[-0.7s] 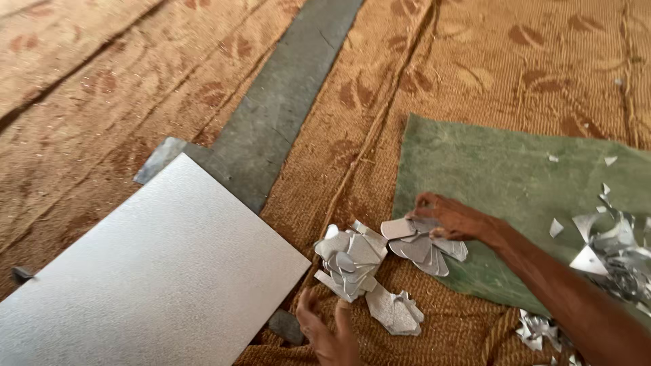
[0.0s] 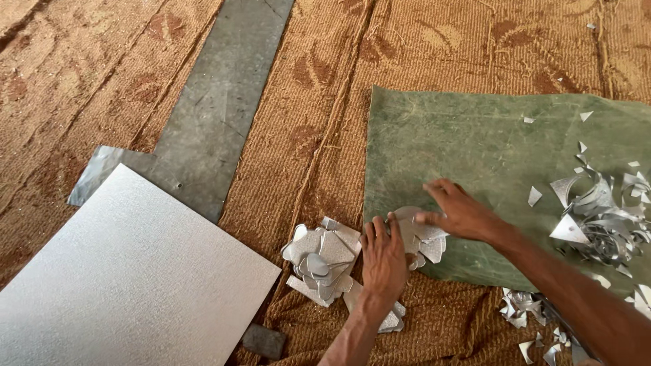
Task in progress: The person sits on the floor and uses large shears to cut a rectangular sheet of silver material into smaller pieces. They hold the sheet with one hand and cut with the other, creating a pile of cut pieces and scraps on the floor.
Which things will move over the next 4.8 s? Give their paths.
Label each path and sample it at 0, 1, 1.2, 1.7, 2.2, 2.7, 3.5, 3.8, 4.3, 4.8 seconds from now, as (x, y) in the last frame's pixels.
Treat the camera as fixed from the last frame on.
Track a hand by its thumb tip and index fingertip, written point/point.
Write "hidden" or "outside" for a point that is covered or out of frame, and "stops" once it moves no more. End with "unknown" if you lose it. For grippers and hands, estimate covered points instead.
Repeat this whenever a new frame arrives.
bunch of rounded silver cutouts: (417, 238) (341, 240) (337, 241) (345, 240) (342, 239) (342, 239) (342, 239) (342, 239) hidden hidden
small stack of silver cutouts: (388, 315) (388, 315) (388, 315) (388, 315) (381, 312) (389, 326) (354, 308) (346, 296) (332, 247) (335, 254)
left hand: (412, 255)/(387, 211) (336, 257)/(327, 218) (328, 248)/(319, 219) (328, 247)/(332, 226) (336, 246)/(333, 231) (362, 334)/(346, 314) (341, 297)/(358, 276) (344, 295)/(338, 273) (305, 277)/(293, 272) (315, 278)/(295, 288)
right hand: (399, 218)/(411, 176) (335, 242)/(354, 219) (330, 246)/(345, 213) (367, 246)/(375, 231) (380, 305)/(388, 277) (394, 322)/(378, 289) (370, 317)/(372, 303) (367, 298)/(366, 278) (336, 242)/(340, 229) (335, 255)/(337, 215)

